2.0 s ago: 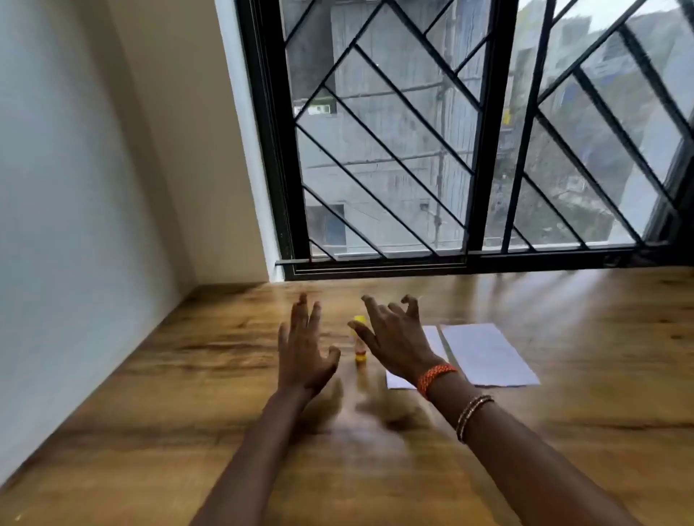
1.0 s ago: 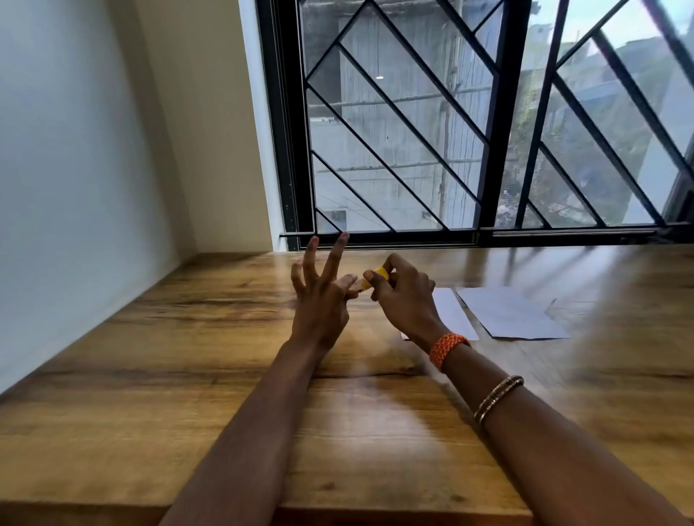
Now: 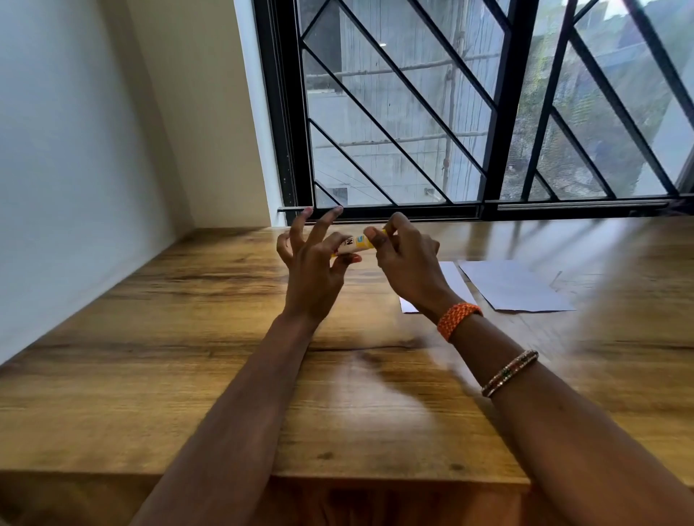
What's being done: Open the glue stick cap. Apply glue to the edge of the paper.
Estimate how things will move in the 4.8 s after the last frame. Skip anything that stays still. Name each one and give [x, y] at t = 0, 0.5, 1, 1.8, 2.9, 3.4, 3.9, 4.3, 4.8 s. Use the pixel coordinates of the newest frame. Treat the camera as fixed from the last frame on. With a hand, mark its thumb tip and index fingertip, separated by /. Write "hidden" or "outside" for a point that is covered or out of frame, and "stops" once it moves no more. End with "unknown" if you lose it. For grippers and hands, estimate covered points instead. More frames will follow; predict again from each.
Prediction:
glue stick with yellow base: [349, 245] [350, 249] [351, 246] [355, 250] [311, 247] [316, 243] [316, 245] [337, 232] [350, 228]
yellow glue stick cap: [378, 237] [376, 239] [377, 240] [380, 240] [451, 225] [341, 275] [312, 318] [319, 327] [319, 327]
left hand: [354, 254]/[350, 239] [348, 253]/[350, 237] [349, 253]/[353, 238] [356, 254]/[359, 239] [304, 260]/[317, 259] [319, 244]/[316, 248] [323, 245]/[320, 246] [343, 233]/[348, 235] [351, 222]/[358, 233]
right hand: [369, 227]/[381, 238] [358, 239]/[373, 229] [383, 250]/[369, 235] [388, 252]/[372, 235] [439, 219]/[442, 216] [334, 277]/[331, 268] [307, 325]/[306, 306] [344, 259]/[355, 236] [363, 241]/[373, 224]

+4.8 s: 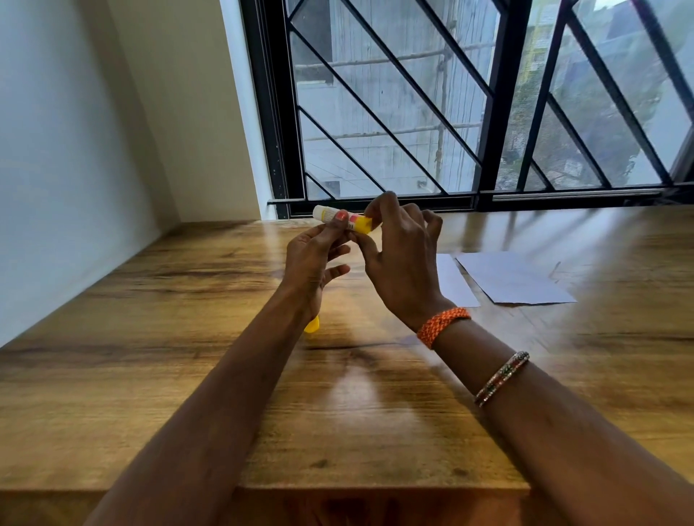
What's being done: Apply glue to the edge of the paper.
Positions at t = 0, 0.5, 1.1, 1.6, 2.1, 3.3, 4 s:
left hand: [344, 213]/[351, 225] [351, 222]/[354, 220] [352, 220]/[351, 218] [356, 231]/[356, 218] [350, 221]/[352, 223] [352, 226]/[352, 221] [347, 215]/[352, 229]
right hand: [356, 232]/[367, 214] [364, 220]/[369, 233] [353, 230]/[369, 211] [380, 215]/[369, 251] [361, 232]/[373, 216] [366, 220]/[362, 239] [358, 238]/[368, 220]

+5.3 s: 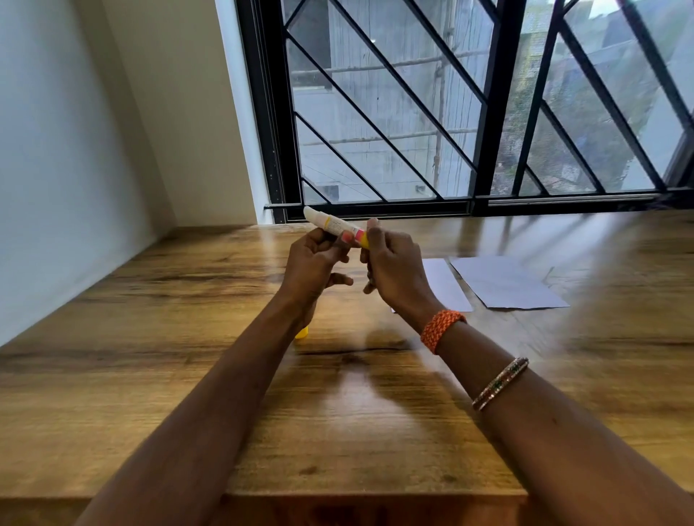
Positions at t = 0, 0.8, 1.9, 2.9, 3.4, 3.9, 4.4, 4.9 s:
glue stick with yellow base: [338, 228] [338, 228] [452, 231] [420, 239] [398, 259] [383, 269] [370, 268] [369, 266]
white sheet of paper: [435, 284] [435, 284] [427, 284] [419, 315] [410, 313] [403, 315] stops
left hand: [351, 233]/[354, 229] [349, 230]/[352, 232] [423, 289]/[405, 277] [393, 319]/[401, 299] [373, 317]/[376, 306] [359, 317]/[360, 298] stops
right hand: [369, 217]/[356, 254] [366, 221]/[354, 242] [437, 224]/[446, 233] [412, 233]/[407, 242] [380, 270]/[389, 271] [365, 281]/[382, 284] [354, 271]/[385, 276] [352, 270]/[379, 278]

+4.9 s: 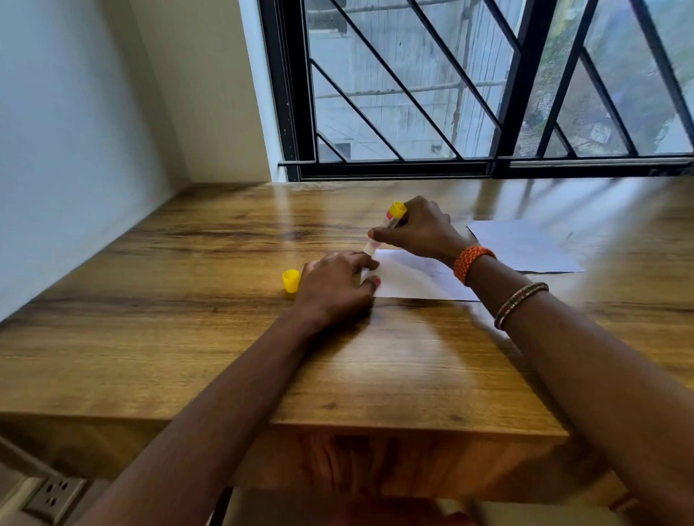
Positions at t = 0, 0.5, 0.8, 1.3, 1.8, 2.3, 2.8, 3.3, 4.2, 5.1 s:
glue stick with yellow base: [386, 226] [392, 229] [408, 228] [440, 232] [478, 236] [491, 232] [489, 232] [493, 242] [504, 264] [505, 228]
left hand: [378, 274]/[378, 258] [377, 274]/[377, 256] [377, 275]/[378, 258] [376, 274]/[378, 257] [374, 275]/[378, 259] [381, 281]/[382, 262] [441, 262]/[458, 254] [441, 263]/[454, 257] [440, 260]/[468, 228] [432, 276]/[414, 264]
right hand: [369, 230]/[396, 238] [376, 230]/[398, 239] [391, 232]/[413, 242] [423, 235]/[446, 246] [460, 238]/[479, 252] [473, 233]/[485, 250] [472, 233]/[490, 246] [472, 233]/[483, 252] [482, 260]/[491, 277] [482, 210]/[484, 230]

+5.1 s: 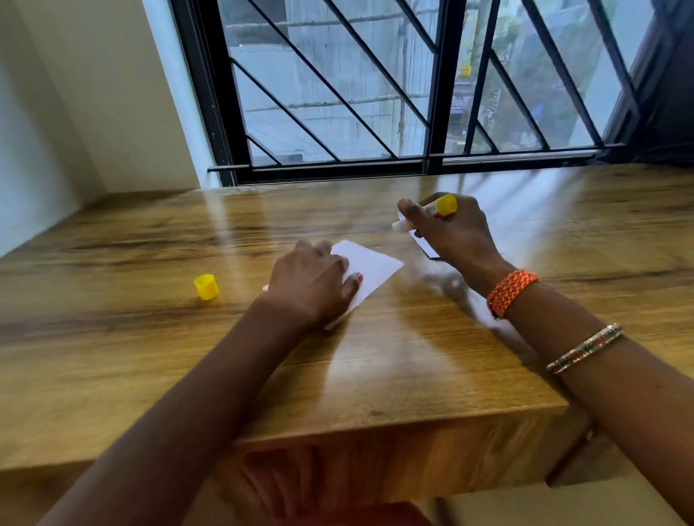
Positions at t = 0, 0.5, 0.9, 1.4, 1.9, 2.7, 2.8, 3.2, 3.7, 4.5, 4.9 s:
glue stick with yellow base: [425, 214] [388, 203] [376, 210] [373, 207] [376, 210] [383, 230] [385, 232] [389, 243] [395, 252] [392, 204] [383, 208]
white sheet of paper: [338, 280] [340, 262] [336, 263] [336, 263] [335, 263] [341, 262] [341, 262] [340, 262] [341, 261] [336, 262] [318, 255]
left hand: [359, 269]/[344, 259] [348, 231]/[335, 222] [351, 245]/[353, 238] [351, 247]/[353, 238] [350, 246]/[352, 239] [350, 245]/[351, 240] [349, 246]/[350, 239] [350, 246]/[350, 239] [350, 246]/[351, 237] [322, 254]/[351, 235] [311, 252]/[318, 242]
right hand: [401, 196]/[407, 218] [371, 209]/[376, 200] [361, 210]/[374, 216] [357, 210]/[370, 215] [360, 214]/[373, 220] [366, 233]/[380, 243] [367, 235]/[380, 246] [371, 243]/[380, 251] [374, 255]/[385, 263] [374, 202]/[379, 212] [370, 214]/[379, 220]

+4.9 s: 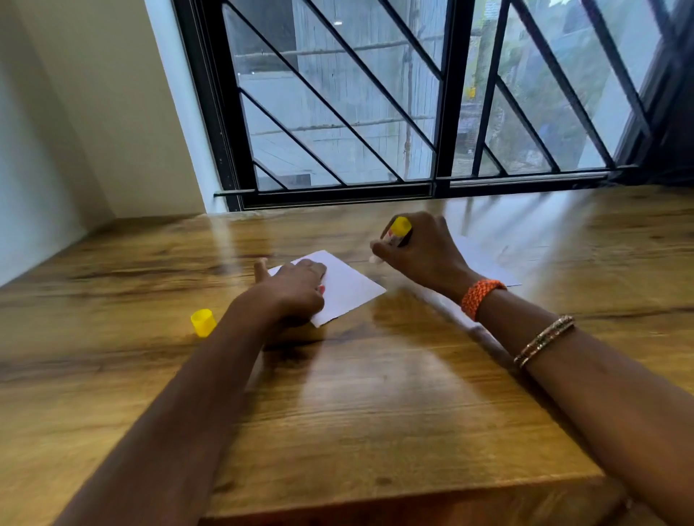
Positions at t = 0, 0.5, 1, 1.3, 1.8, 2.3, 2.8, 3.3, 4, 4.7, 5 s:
glue stick with yellow base: [390, 237] [392, 230] [394, 231] [397, 234] [399, 242] [400, 246] [399, 251] [400, 261] [400, 275] [385, 242] [288, 226]
white sheet of paper: [322, 285] [336, 299] [343, 295] [343, 296] [343, 295] [342, 296] stops
left hand: [315, 282]/[323, 270] [347, 273]/[340, 247] [361, 292]/[362, 275] [360, 291]/[360, 277] [361, 290]/[361, 275] [365, 288]/[369, 260] [371, 286]/[373, 272] [370, 286]/[374, 273] [370, 287]/[372, 268] [283, 244]/[309, 231] [199, 257]/[209, 236]
right hand: [376, 244]/[386, 250] [370, 231]/[383, 239] [373, 235]/[381, 231] [374, 227]/[392, 251] [378, 234]/[391, 247] [378, 239]/[393, 250] [380, 247]/[397, 263] [380, 255]/[397, 272] [375, 268]/[403, 286] [380, 233]/[370, 223] [278, 246]/[295, 204]

